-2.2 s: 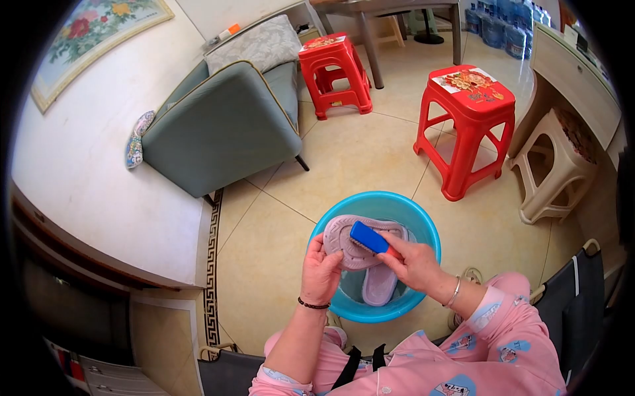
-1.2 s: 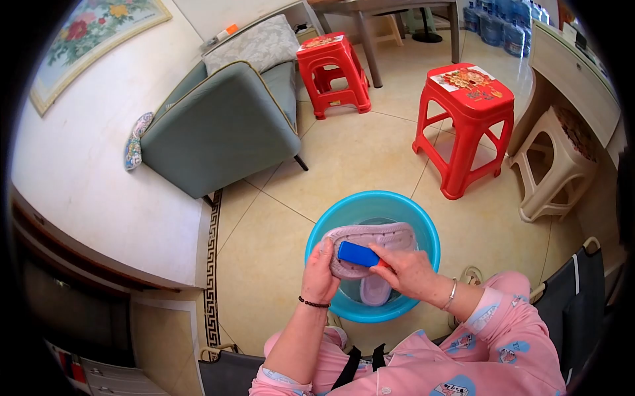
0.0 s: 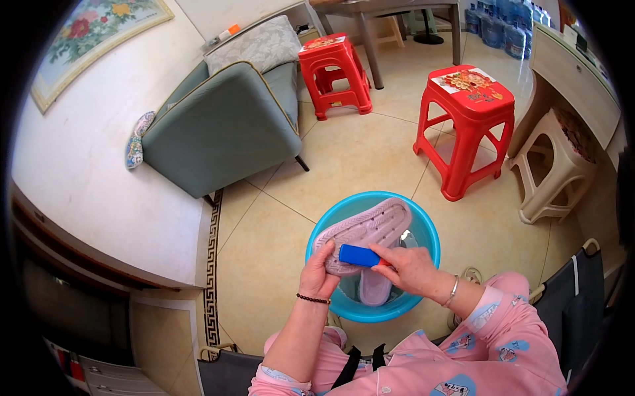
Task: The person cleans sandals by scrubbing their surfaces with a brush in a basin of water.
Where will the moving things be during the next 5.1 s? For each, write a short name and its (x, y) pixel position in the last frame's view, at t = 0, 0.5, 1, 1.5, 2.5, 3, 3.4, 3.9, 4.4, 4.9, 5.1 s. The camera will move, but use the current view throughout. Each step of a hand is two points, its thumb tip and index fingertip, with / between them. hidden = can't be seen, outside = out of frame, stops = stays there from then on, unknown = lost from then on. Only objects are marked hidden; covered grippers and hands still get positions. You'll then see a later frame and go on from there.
blue scrub brush with red handle: (365, 257) (365, 256) (378, 232) (382, 227) (371, 243) (374, 237) (368, 245) (381, 229) (375, 235) (384, 225) (384, 225)
lilac slide sandal: (364, 235) (362, 237) (356, 229) stops
left hand: (331, 242)/(340, 231) (330, 241)/(340, 231) (330, 243)/(335, 227) (336, 246)/(337, 228) (343, 249)/(342, 231) (341, 248)/(340, 229) (344, 248)/(343, 232) (343, 249)/(342, 232) (345, 250)/(342, 232) stops
right hand: (376, 272)/(373, 247) (374, 270)/(373, 247) (382, 248)/(385, 228) (386, 244)/(387, 226) (376, 262)/(376, 237) (380, 253)/(381, 235) (373, 264)/(374, 239) (384, 246)/(385, 232) (379, 254)/(380, 233) (388, 241)/(389, 228) (388, 242)/(389, 227)

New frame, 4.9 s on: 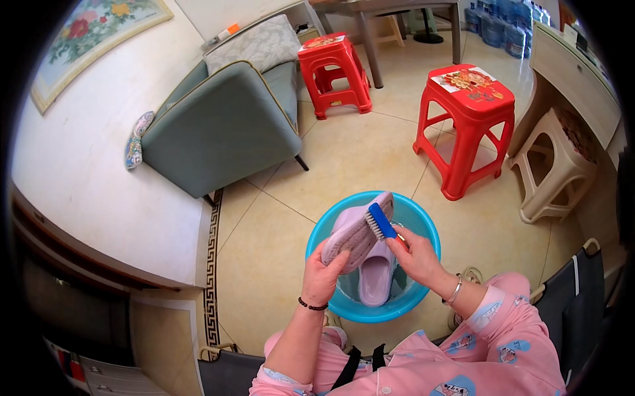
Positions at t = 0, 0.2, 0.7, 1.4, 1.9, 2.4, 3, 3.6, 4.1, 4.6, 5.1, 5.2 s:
blue scrub brush with red handle: (385, 226) (385, 225) (384, 226) (369, 248) (368, 251) (380, 225) (370, 246) (375, 236) (379, 226) (366, 248) (376, 230) (366, 248)
lilac slide sandal: (357, 230) (356, 228) (359, 234) (356, 227) (357, 225) (369, 238) (355, 223) (348, 218) (353, 221) (348, 219) (343, 212) (340, 211)
left hand: (347, 252)/(344, 233) (349, 255)/(343, 235) (345, 255)/(343, 236) (317, 239)/(327, 226) (312, 237)/(325, 226) (318, 238)/(332, 231) (310, 237)/(322, 226) (315, 241)/(320, 227) (316, 241)/(329, 233) (315, 239)/(327, 230) (320, 238)/(331, 226) (322, 239)/(333, 227)
right hand: (389, 242)/(390, 228) (389, 243)/(390, 227) (387, 245)/(388, 229) (379, 268)/(376, 236) (377, 270)/(376, 238) (387, 248)/(389, 223) (380, 266)/(378, 238) (385, 258)/(386, 230) (387, 248)/(387, 223) (377, 266)/(375, 239) (385, 251)/(385, 230) (379, 264)/(376, 240)

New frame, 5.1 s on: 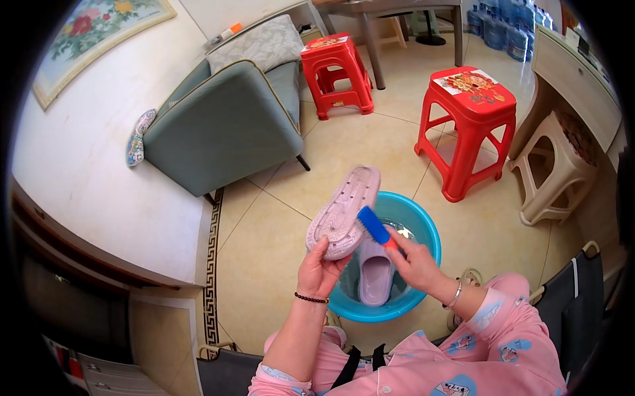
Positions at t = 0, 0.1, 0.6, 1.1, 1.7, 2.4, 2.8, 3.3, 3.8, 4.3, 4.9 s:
blue scrub brush with red handle: (378, 230) (367, 247) (386, 219) (379, 228) (372, 239) (365, 251) (377, 233) (360, 258) (405, 193) (406, 192) (406, 187)
lilac slide sandal: (345, 212) (343, 211) (358, 214) (363, 220) (358, 221) (367, 228) (368, 231) (369, 230) (388, 246) (395, 261) (389, 263)
left hand: (322, 237)/(333, 225) (324, 238)/(335, 227) (339, 242)/(346, 227) (341, 241)/(351, 231) (344, 253)/(348, 232) (329, 239)/(347, 228) (325, 235)/(350, 226) (328, 237)/(348, 229) (387, 281)/(391, 262) (389, 302)/(403, 284) (389, 288)/(387, 284)
right hand: (387, 251)/(387, 230) (381, 264)/(378, 240) (394, 240)/(394, 220) (388, 248)/(388, 228) (383, 258)/(381, 237) (378, 270)/(376, 243) (385, 254)/(384, 233) (376, 275)/(373, 250) (414, 213)/(413, 198) (416, 214)/(416, 195) (417, 210)/(419, 193)

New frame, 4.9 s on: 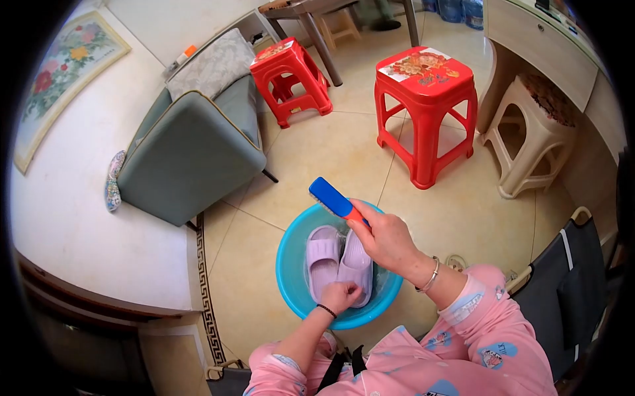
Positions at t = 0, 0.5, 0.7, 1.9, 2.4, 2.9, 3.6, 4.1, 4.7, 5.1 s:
blue scrub brush with red handle: (337, 202) (352, 227) (364, 242) (358, 238) (357, 243) (345, 252) (337, 255) (313, 269) (317, 259) (332, 234)
lilac slide sandal: (356, 267) (356, 262) (360, 263) (351, 267) (343, 256) (336, 254) (333, 251) (315, 240) (315, 245) (317, 246)
left hand: (360, 291)/(359, 288) (373, 282)/(367, 257) (370, 281)/(363, 255) (335, 274)/(353, 272) (323, 262)/(337, 259) (307, 262)/(316, 259) (320, 262)/(328, 253) (283, 257)/(302, 248) (287, 263)/(306, 252) (283, 261)/(304, 247)
right hand: (351, 224)/(354, 204) (365, 240)/(363, 223) (369, 255)/(369, 244) (369, 246)/(368, 238) (365, 252)/(367, 245) (355, 260)/(355, 252) (341, 266)/(343, 257) (323, 282)/(314, 257) (327, 267)/(319, 242) (334, 250)/(334, 226)

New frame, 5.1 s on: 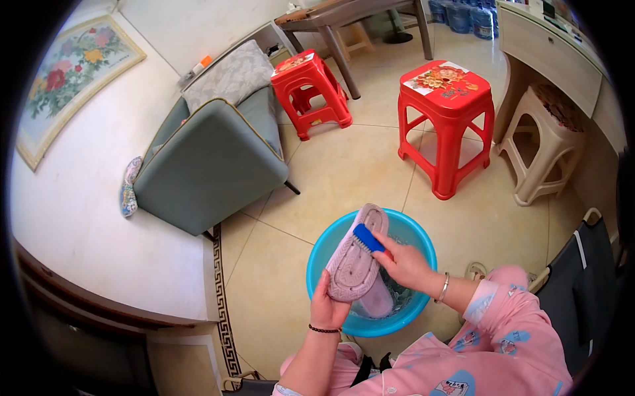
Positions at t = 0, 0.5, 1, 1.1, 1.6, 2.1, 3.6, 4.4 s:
blue scrub brush with red handle: (372, 242) (369, 245) (368, 248) (372, 240) (372, 243) (371, 246) (357, 282) (369, 255)
lilac slide sandal: (357, 253) (356, 254) (354, 255) (353, 255) (343, 251) (340, 247) (355, 258) (345, 257)
left hand: (324, 270)/(344, 255) (342, 273)/(347, 260) (349, 278)/(349, 263) (351, 279)/(351, 265) (352, 282)/(347, 282) (352, 282)/(346, 278) (327, 267)/(340, 258) (325, 270)/(327, 257)
right hand: (375, 257)/(373, 234) (372, 261)/(369, 237) (370, 265)/(367, 240) (373, 255)/(372, 232) (376, 257)/(374, 235) (374, 262)/(372, 239) (366, 293)/(358, 269) (374, 270)/(371, 249)

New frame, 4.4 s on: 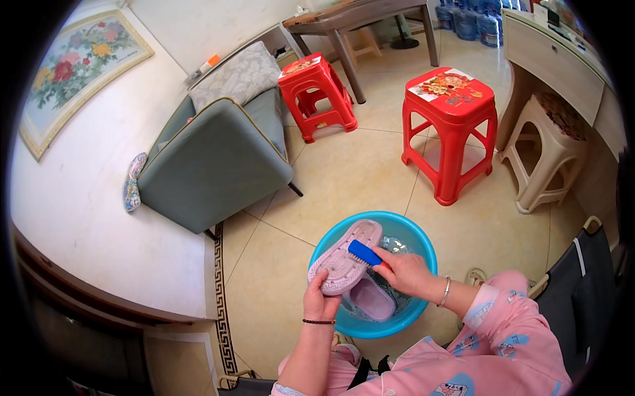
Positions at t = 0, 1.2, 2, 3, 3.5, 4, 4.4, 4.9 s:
blue scrub brush with red handle: (370, 256) (361, 271) (367, 257) (360, 275) (369, 255) (368, 257) (366, 262) (361, 269)
lilac slide sandal: (346, 257) (354, 257) (368, 256) (376, 251) (364, 243) (365, 242) (365, 249) (355, 249)
left hand: (326, 270)/(329, 257) (321, 264)/(340, 253) (339, 270)/(347, 260) (330, 271)/(351, 263) (342, 276)/(349, 261) (328, 272)/(348, 255) (324, 270)/(350, 255) (320, 266)/(344, 252)
right hand: (375, 271)/(372, 250) (369, 284)/(365, 262) (374, 270)/(370, 251) (370, 288)/(362, 267) (373, 273)/(375, 252) (374, 275)/(373, 252) (373, 279)/(368, 256) (371, 284)/(363, 259)

